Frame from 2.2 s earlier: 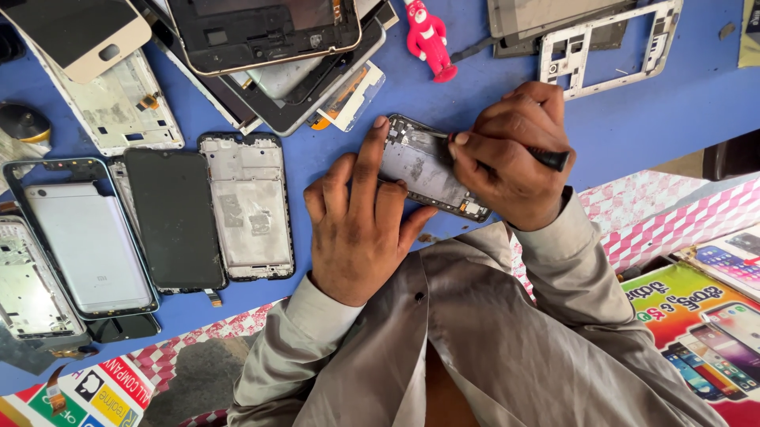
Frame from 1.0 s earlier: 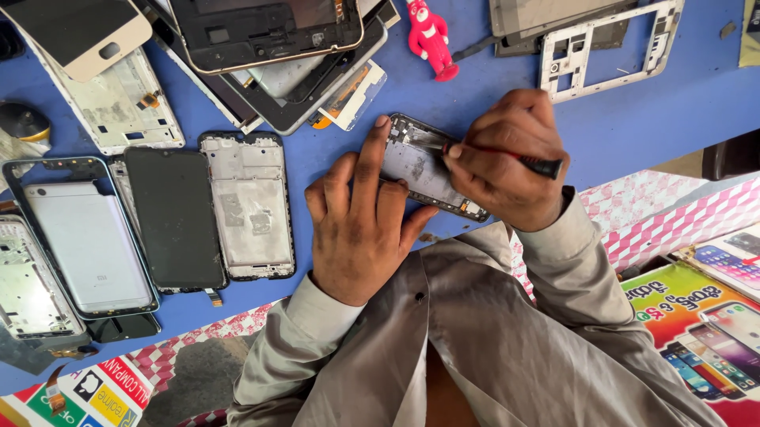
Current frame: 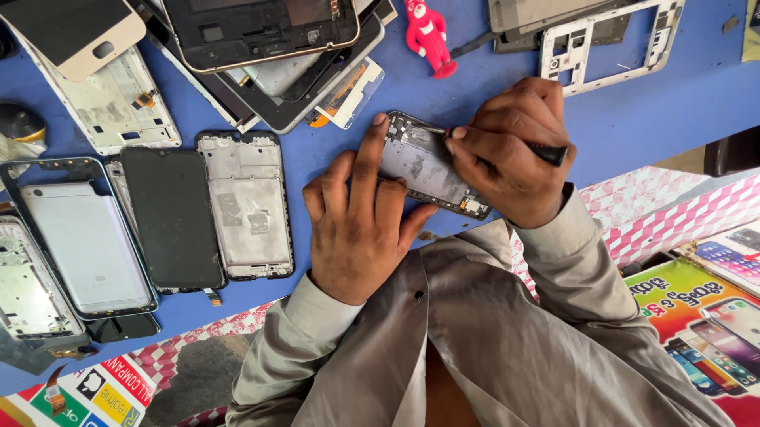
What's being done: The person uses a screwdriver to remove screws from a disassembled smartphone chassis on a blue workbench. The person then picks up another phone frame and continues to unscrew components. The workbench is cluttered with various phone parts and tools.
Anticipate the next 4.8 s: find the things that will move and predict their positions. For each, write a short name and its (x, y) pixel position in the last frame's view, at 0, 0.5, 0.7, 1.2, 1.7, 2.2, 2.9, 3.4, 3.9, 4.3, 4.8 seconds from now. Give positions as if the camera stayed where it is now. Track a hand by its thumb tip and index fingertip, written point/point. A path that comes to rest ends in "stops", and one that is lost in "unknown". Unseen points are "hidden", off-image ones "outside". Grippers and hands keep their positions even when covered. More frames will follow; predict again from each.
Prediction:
right hand: (446, 133)/(463, 136) (450, 134)/(459, 140) (446, 132)/(464, 135) (439, 152)/(455, 152) (451, 137)/(461, 144) (452, 133)/(463, 142) (445, 145)/(460, 152) (453, 130)/(469, 138) (452, 136)/(464, 143) stops

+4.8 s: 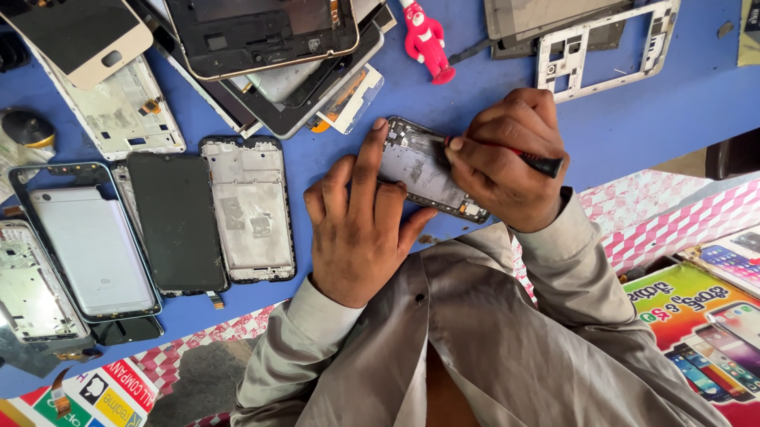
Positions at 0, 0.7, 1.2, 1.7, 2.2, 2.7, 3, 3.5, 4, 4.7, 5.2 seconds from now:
right hand: (451, 138)/(460, 147) (445, 151)/(454, 156) (446, 148)/(459, 154) (453, 139)/(465, 146) (443, 143)/(460, 147) (443, 142)/(462, 149) (436, 150)/(454, 154) (437, 153)/(451, 159) (444, 147)/(460, 156) (454, 134)/(468, 142) (445, 148)/(463, 158)

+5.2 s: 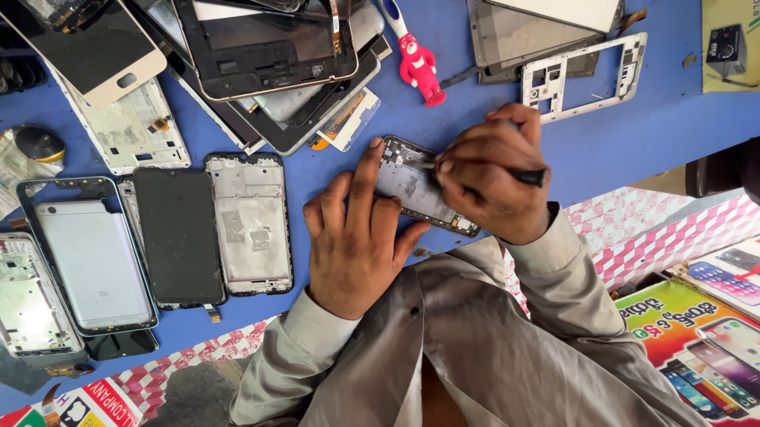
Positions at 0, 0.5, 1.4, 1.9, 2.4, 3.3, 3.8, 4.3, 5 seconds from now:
red and black screwdriver: (484, 171) (491, 161) (487, 166) (487, 164) (496, 158) (491, 161) (484, 162) (494, 158) (493, 159)
right hand: (438, 165)/(455, 174) (447, 152)/(460, 156) (441, 163)/(454, 168) (443, 160)/(456, 163) (451, 150)/(462, 153) (446, 154)/(456, 162) (442, 156)/(452, 162) (448, 152)/(460, 155) (450, 155)/(461, 159)

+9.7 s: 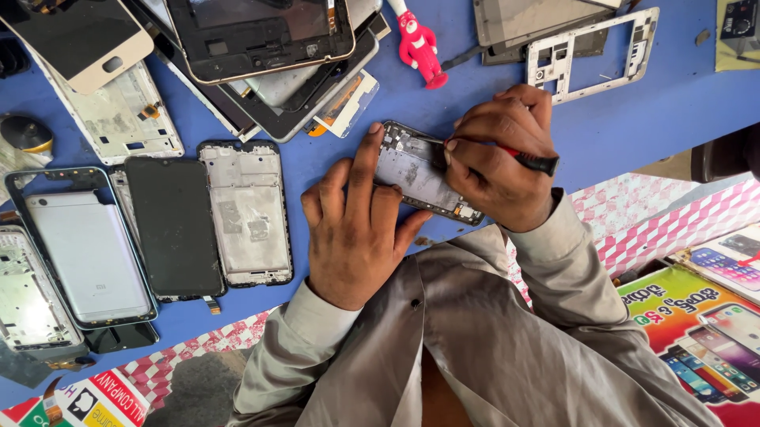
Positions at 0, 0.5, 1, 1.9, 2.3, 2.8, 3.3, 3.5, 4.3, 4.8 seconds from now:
right hand: (452, 141)/(456, 150) (450, 145)/(453, 154) (445, 147)/(452, 155) (449, 141)/(454, 151) (449, 142)/(455, 149) (441, 147)/(449, 153) (438, 151)/(447, 152) (435, 161)/(443, 160) (450, 146)/(452, 152) (452, 151)/(451, 154)

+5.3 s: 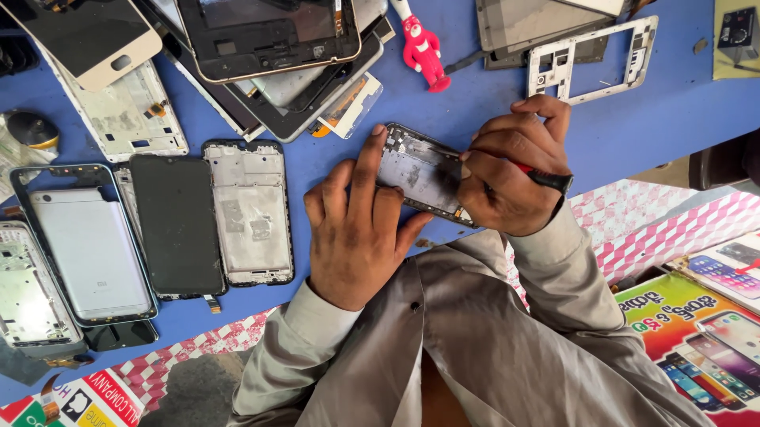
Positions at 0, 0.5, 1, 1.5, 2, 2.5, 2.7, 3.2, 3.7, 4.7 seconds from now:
red and black screwdriver: (513, 166) (505, 166) (525, 167) (526, 161) (522, 168) (516, 171) (519, 169) (517, 166) (523, 177) (509, 156)
dark-rimmed grey phone chassis: (431, 176) (430, 175) (429, 175) (429, 174) (429, 174) (430, 175) (430, 177) (430, 181) (422, 193) (439, 202)
right hand: (469, 162)/(468, 160) (465, 166)/(462, 163) (480, 169)/(481, 167) (480, 159)/(481, 158) (478, 170)/(479, 168) (474, 172)/(472, 170) (476, 172)/(472, 169) (475, 172)/(477, 171) (479, 174)/(486, 180) (453, 159)/(477, 150)

